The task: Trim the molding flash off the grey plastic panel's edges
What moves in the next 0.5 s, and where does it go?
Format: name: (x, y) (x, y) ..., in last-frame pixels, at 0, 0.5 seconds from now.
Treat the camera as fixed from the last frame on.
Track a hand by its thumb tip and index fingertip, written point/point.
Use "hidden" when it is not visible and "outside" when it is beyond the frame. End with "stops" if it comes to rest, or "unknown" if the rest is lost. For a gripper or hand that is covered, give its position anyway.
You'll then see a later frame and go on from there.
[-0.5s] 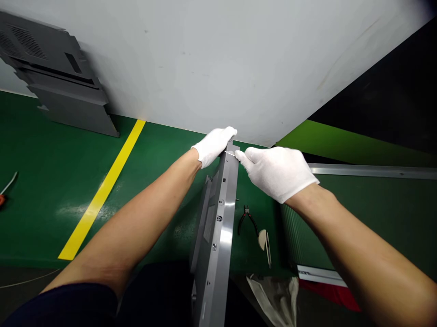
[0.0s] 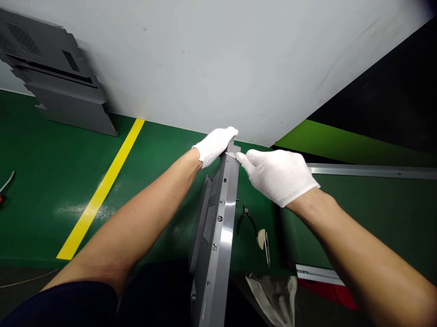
metal utility knife: (236, 155) (260, 166)
left hand: (236, 130)/(228, 142) (245, 136)/(240, 137)
right hand: (236, 160)/(254, 171) (266, 166)/(263, 189)

